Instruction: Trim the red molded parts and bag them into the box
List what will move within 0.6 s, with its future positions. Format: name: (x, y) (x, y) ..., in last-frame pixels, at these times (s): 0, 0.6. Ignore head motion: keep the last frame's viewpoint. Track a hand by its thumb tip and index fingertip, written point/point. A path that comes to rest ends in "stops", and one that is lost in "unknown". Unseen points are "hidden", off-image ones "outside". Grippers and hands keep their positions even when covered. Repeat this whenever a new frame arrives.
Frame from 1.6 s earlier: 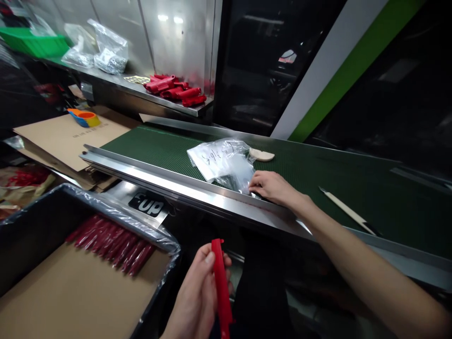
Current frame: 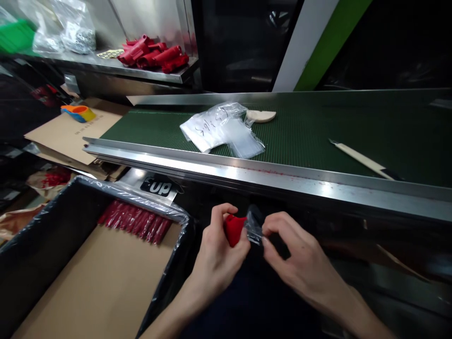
red molded plastic part: (234, 231) (284, 243)
small clear plastic bag: (254, 227) (243, 221)
left hand: (245, 231)/(238, 215) (236, 216)/(231, 221)
right hand: (268, 238)/(268, 238) (321, 279)/(311, 261)

